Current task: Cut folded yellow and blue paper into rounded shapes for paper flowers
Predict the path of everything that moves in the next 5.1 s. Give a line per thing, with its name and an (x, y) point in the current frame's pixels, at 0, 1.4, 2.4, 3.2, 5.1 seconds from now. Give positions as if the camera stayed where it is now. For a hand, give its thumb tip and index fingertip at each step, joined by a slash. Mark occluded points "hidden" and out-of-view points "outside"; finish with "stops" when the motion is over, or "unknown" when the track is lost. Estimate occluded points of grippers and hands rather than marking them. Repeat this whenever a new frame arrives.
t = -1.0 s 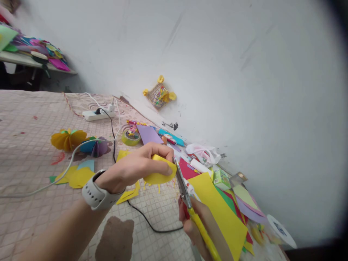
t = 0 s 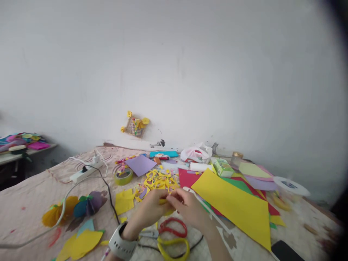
stack of rounded yellow paper cutouts: (165, 201) (112, 234) (84, 214) (85, 211) (81, 209)
rounded yellow paper cutout: hidden hidden (104, 215) (87, 238) hidden
left hand: (174, 205)/(170, 210) (117, 230)/(111, 237) (88, 212)/(78, 224) (83, 211)/(78, 222) (78, 210)/(76, 219)
right hand: (170, 194)/(170, 200) (121, 231)/(121, 248) (103, 213)/(103, 225) (85, 250)/(93, 234) (87, 236)/(94, 229)

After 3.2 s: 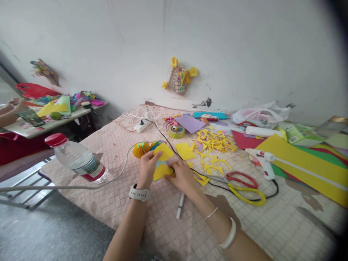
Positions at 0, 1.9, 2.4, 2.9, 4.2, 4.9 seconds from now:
stack of rounded yellow paper cutouts: (163, 152) (160, 150) (159, 149) (167, 155) (155, 149) (166, 156)
light blue rounded paper piece: (163, 164) (163, 164) (174, 148) (181, 144) (164, 163) (164, 163)
rounded yellow paper cutout: (165, 170) hidden (172, 159) (175, 154) hidden hidden
left hand: (163, 152)/(160, 159) (159, 151)/(158, 156) (157, 150)/(156, 156) (171, 155)/(168, 162) (153, 150)/(151, 156) (166, 154)/(165, 157)
right hand: (166, 176)/(168, 168) (163, 168)/(166, 165) (173, 155)/(176, 162) (180, 151)/(181, 162) (167, 175)/(171, 172) (172, 158)/(177, 163)

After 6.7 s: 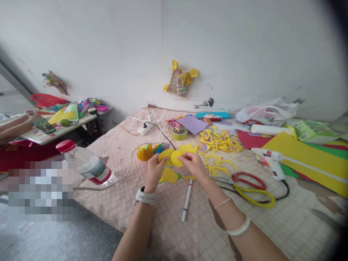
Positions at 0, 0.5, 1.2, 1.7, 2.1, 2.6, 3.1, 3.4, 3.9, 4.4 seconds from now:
stack of rounded yellow paper cutouts: (165, 157) (159, 153) (161, 154) (160, 153) (164, 157) (167, 157) (157, 154) (162, 156) (157, 155) (159, 155)
rounded yellow paper cutout: hidden (169, 173) (178, 158) (170, 170) (179, 154) hidden hidden hidden hidden hidden
left hand: (169, 157)/(165, 161) (161, 153)/(160, 156) (165, 154)/(163, 158) (164, 154)/(163, 156) (164, 155)/(164, 154) (168, 156)/(167, 153) (157, 153)/(159, 155) (163, 153)/(162, 151) (160, 153)/(161, 156) (160, 153)/(161, 156)
right hand: (177, 157)/(179, 162) (170, 177)/(174, 172) (180, 158)/(180, 162) (172, 167)/(175, 165) (180, 159)/(181, 160) (170, 167)/(170, 160) (169, 170)/(169, 173) (181, 156)/(180, 160) (167, 178)/(167, 171) (167, 173)/(166, 174)

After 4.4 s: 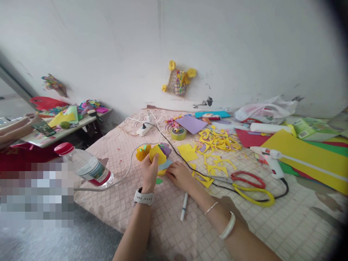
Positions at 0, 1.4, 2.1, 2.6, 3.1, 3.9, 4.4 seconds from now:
stack of rounded yellow paper cutouts: (158, 155) (144, 191) (141, 187) (139, 184) stops
left hand: (158, 154)/(159, 156) (141, 186)/(142, 186) (156, 186)/(149, 173) (173, 179)/(170, 170) (260, 180)/(258, 189) (257, 183)/(256, 192) (255, 181)/(253, 193)
right hand: (166, 174)/(165, 175) (174, 165)/(173, 164) (243, 176)/(239, 178) (246, 212)/(247, 217) (247, 189)/(239, 187) (322, 176)/(320, 170) (335, 170)/(334, 165)

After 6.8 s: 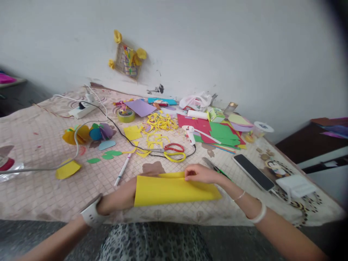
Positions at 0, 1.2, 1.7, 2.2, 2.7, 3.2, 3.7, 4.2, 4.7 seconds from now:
right hand: (186, 179)/(187, 182) (183, 173)/(187, 176) stops

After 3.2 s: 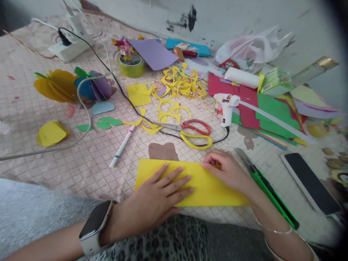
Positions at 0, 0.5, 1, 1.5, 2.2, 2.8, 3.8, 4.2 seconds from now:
left hand: (181, 211)/(194, 192) (181, 211)/(194, 192) (181, 211)/(193, 192) (180, 211)/(193, 191) (176, 203)/(194, 191) (177, 202)/(194, 190) (181, 210)/(194, 190) (177, 205)/(194, 191)
right hand: (204, 163)/(207, 168) (204, 162)/(207, 169) (204, 162)/(207, 168) (204, 162)/(208, 169) (226, 168)/(230, 173) (228, 170)/(231, 174) stops

